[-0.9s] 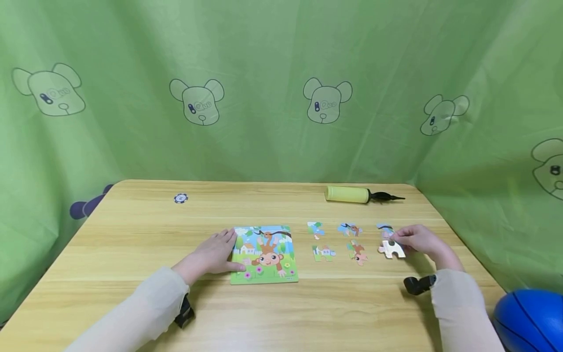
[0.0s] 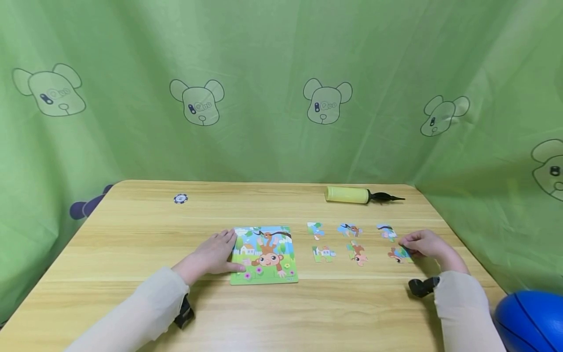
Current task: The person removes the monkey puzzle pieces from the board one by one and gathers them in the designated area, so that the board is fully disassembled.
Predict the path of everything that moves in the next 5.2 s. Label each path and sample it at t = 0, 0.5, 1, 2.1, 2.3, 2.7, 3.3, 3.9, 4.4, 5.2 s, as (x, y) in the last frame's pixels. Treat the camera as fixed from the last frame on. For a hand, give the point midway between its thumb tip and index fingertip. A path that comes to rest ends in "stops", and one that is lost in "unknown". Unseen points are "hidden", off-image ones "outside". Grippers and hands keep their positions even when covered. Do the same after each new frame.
corner puzzle piece with yellow and pink flowers: (246, 271) (246, 271) (246, 271) (246, 271) (246, 271) (246, 271) (245, 269) (245, 267) (247, 265) (306, 279)
right hand: (414, 242) (392, 226) (335, 230) (264, 263) (262, 264) (262, 265) (263, 260) (262, 254) (265, 251) (323, 265)

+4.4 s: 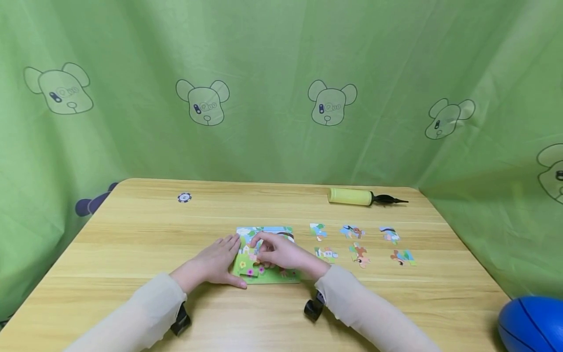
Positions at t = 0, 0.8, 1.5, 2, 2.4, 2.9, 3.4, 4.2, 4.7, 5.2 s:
corner puzzle piece with yellow and pink flowers: (250, 265) (309, 280) (337, 300) stops
edge puzzle piece with monkey chin and pink flower: (267, 275) (267, 275) (267, 275) (267, 275) (267, 275) (267, 275) (267, 275) (267, 275) (268, 269) (277, 264)
right hand: (268, 251) (325, 266) (349, 284) (348, 283) (329, 269) (294, 261) (287, 263) (287, 262) (288, 260) (297, 255)

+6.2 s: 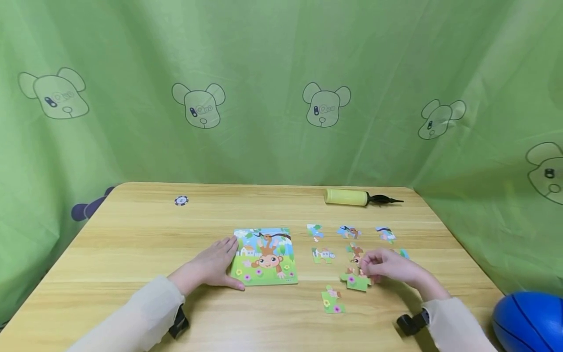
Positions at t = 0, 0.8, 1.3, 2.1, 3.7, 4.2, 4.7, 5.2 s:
edge puzzle piece with monkey chin and pink flower: (356, 281) (370, 297) stops
corner puzzle piece with monkey hand: (283, 271) (283, 271) (283, 271) (283, 271) (283, 270) (284, 267) (315, 261) (370, 266)
right hand: (377, 271) (387, 284) (371, 272) (309, 259) (298, 255) (299, 255) (328, 248) (384, 251)

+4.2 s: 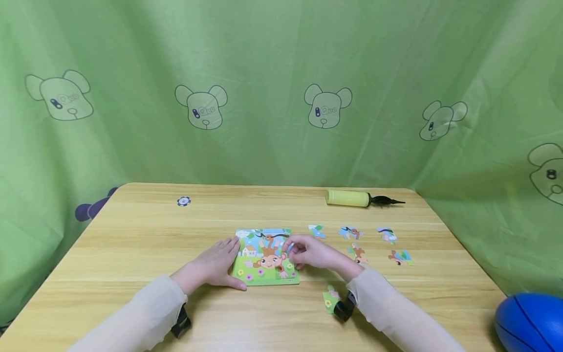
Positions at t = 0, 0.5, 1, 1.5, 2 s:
corner puzzle piece with monkey hand: (286, 267) (316, 261) (371, 266) (410, 284) hidden
right hand: (301, 255) (330, 248) (385, 252) (420, 270) unknown

